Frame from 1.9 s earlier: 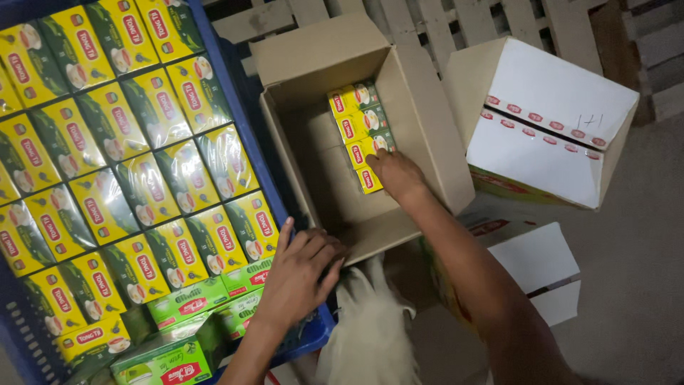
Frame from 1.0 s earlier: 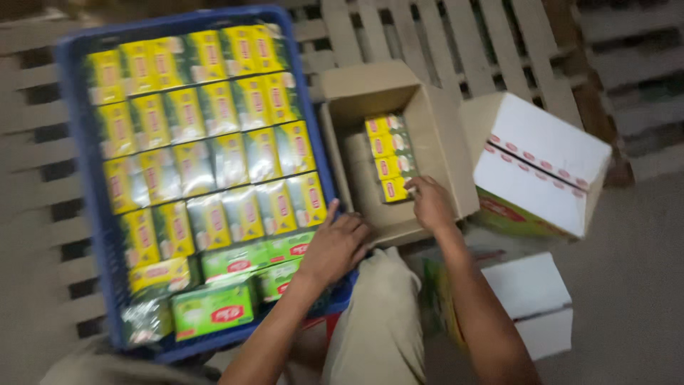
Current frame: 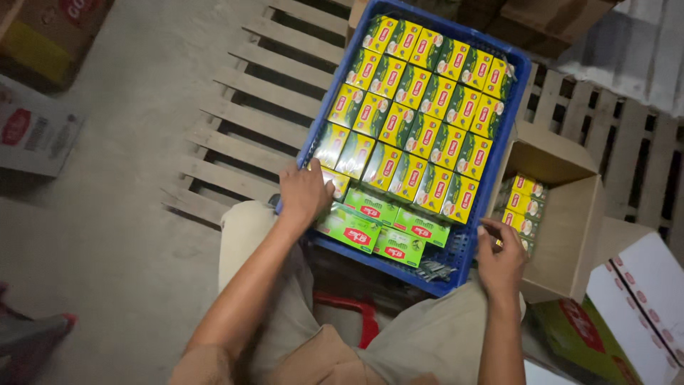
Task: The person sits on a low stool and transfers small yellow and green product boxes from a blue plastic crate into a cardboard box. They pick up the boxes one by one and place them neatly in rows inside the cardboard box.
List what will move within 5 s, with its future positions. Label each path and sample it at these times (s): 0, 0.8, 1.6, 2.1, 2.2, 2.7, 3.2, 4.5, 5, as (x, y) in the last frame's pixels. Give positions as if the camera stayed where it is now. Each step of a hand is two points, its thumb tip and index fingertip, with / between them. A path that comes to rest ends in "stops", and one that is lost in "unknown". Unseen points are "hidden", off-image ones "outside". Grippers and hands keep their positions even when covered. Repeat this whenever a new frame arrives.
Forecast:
yellow and green tea box: hidden hidden (320, 195) (376, 193) (396, 197) (451, 225) (512, 224) (506, 262) (516, 261)
left hand: (332, 184)/(316, 172) (348, 181)/(317, 149) (331, 204)/(303, 171) (365, 183)/(347, 153) (382, 189)/(366, 161) (443, 198)/(425, 211) (476, 202)/(465, 217) (502, 263)/(493, 262) (501, 263)/(494, 261)
right hand: (482, 230)/(484, 222) (470, 231)/(471, 222) (468, 231)/(469, 224) (472, 234)/(471, 226) (475, 236)/(474, 226) (443, 261)/(465, 222) (498, 245)/(523, 217) (512, 269)/(496, 250) (499, 260)/(498, 235)

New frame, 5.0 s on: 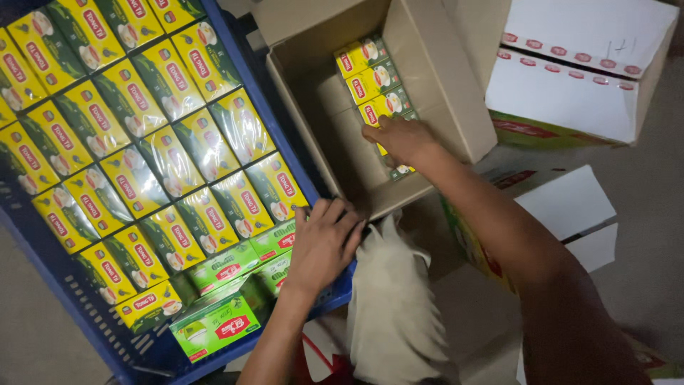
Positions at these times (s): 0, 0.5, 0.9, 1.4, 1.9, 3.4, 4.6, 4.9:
yellow and green tea box: (400, 164) (414, 156) stops
left hand: (364, 226)/(360, 224) (364, 227)/(361, 224) (362, 230)/(359, 228) (361, 229)/(357, 228) (363, 227)/(359, 226) (313, 309)/(319, 290) (112, 327)/(103, 320) (115, 323)/(108, 329)
right hand: (392, 162)/(370, 140) (377, 167)/(351, 128) (356, 140)/(352, 107) (354, 126)/(343, 85) (382, 168)/(357, 127) (327, 165)/(317, 143) (296, 181)/(302, 153) (286, 188)/(299, 153)

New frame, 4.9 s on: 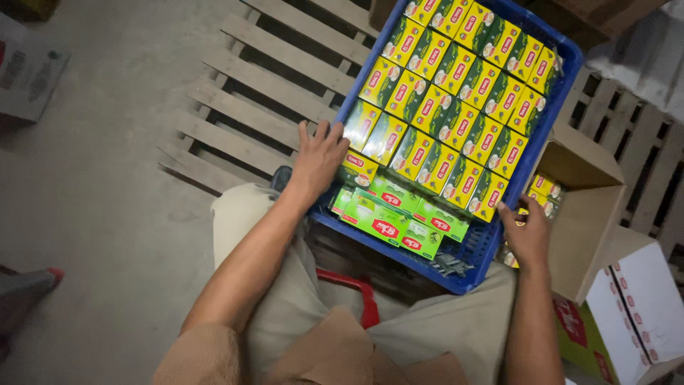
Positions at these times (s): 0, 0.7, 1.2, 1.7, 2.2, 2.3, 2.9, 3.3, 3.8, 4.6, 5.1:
yellow and green tea box: (358, 168) (371, 157) (394, 166) (459, 203) (537, 233) (554, 236) (548, 186) (537, 176) stops
left hand: (338, 152)/(339, 151) (369, 169)/(378, 120) (392, 176)/(385, 104) (436, 220)/(453, 168) (510, 244)/(528, 201) (530, 244)/(541, 199) (525, 263)/(525, 252) (519, 257)/(522, 252) (522, 255)/(525, 252) (515, 255)/(513, 252) (497, 266)/(500, 261)
right hand: (499, 204)/(519, 197) (513, 219)/(526, 211) (521, 228)/(529, 218) (523, 229)/(530, 216) (526, 255)/(548, 225) (540, 256)/(562, 229) (537, 201)/(559, 177) (526, 191)/(546, 168) (526, 183)/(533, 173) (525, 189)/(528, 174) (504, 200)/(507, 183)

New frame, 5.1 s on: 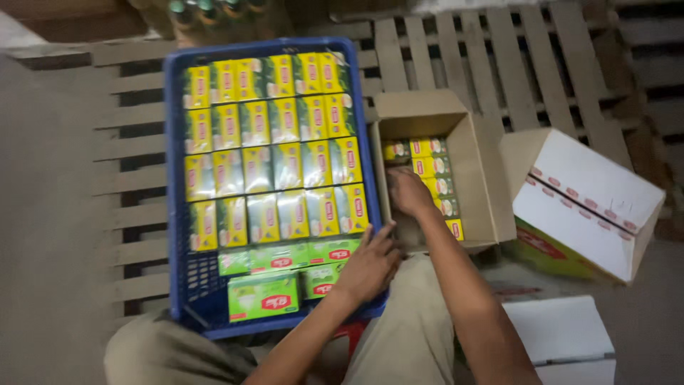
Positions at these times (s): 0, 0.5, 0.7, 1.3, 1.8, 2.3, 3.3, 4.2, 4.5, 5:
yellow and green tea box: (203, 226) (203, 226) (203, 226) (203, 226) (203, 226) (188, 222) (325, 235) (408, 204) (423, 170) (402, 170)
left hand: (397, 266)/(399, 257) (324, 297)/(332, 273) (240, 277)/(246, 251) (197, 236)/(187, 203) (186, 237)/(181, 209) (191, 257)/(181, 220) (311, 272)/(294, 233) (381, 225)/(368, 192) (414, 258)/(417, 247) (410, 261)/(409, 252)
right hand: (390, 188)/(384, 171) (387, 212)/(381, 190) (380, 209)/(381, 189) (369, 207)/(374, 186) (364, 205)/(366, 187) (369, 208)/(370, 191) (391, 230)/(384, 217) (414, 222)/(424, 190) (426, 187)/(432, 159) (402, 183)/(399, 157)

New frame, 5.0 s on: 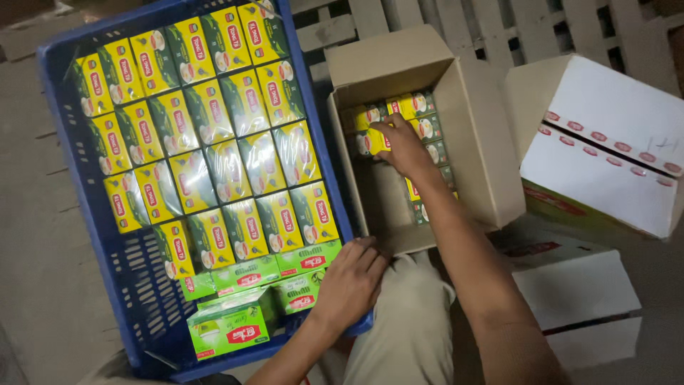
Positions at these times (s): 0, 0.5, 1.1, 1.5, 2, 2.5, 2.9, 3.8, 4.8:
yellow and green tea box: (175, 249) (175, 249) (175, 249) (175, 249) (175, 249) (175, 249) (178, 243) (158, 247) (248, 256)
left hand: (385, 271)/(385, 259) (384, 267)/(387, 252) (372, 235)/(359, 228) (368, 232)/(360, 223) (235, 285)/(239, 259) (174, 276)/(131, 249) (197, 260)/(158, 241) (183, 275)/(148, 253) (227, 273)/(217, 233)
right hand: (379, 156)/(370, 125) (380, 155)/(371, 127) (381, 156)/(374, 122) (388, 155)/(374, 123) (365, 172)/(359, 153) (328, 193)/(334, 168) (349, 181)/(347, 163) (347, 181)/(341, 166) (287, 293)/(265, 228)

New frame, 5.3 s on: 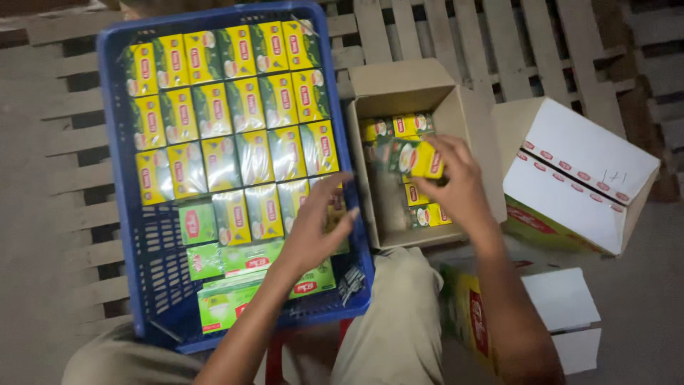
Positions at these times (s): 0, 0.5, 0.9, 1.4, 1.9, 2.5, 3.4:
yellow and green tea box: (413, 158) (388, 176) (382, 175) (379, 177) (385, 182) stops
left hand: (355, 212)/(352, 173) (383, 240)/(383, 228) (382, 239)/(384, 230) (379, 242)/(383, 230) (357, 283)/(368, 261) (218, 317)/(215, 280) (229, 238)/(216, 215)
right hand: (418, 179)/(425, 135) (395, 189)/(386, 162) (391, 187)/(382, 158) (391, 187)/(391, 180) (415, 206)/(405, 197) (411, 195)/(404, 187) (403, 220)/(397, 205)

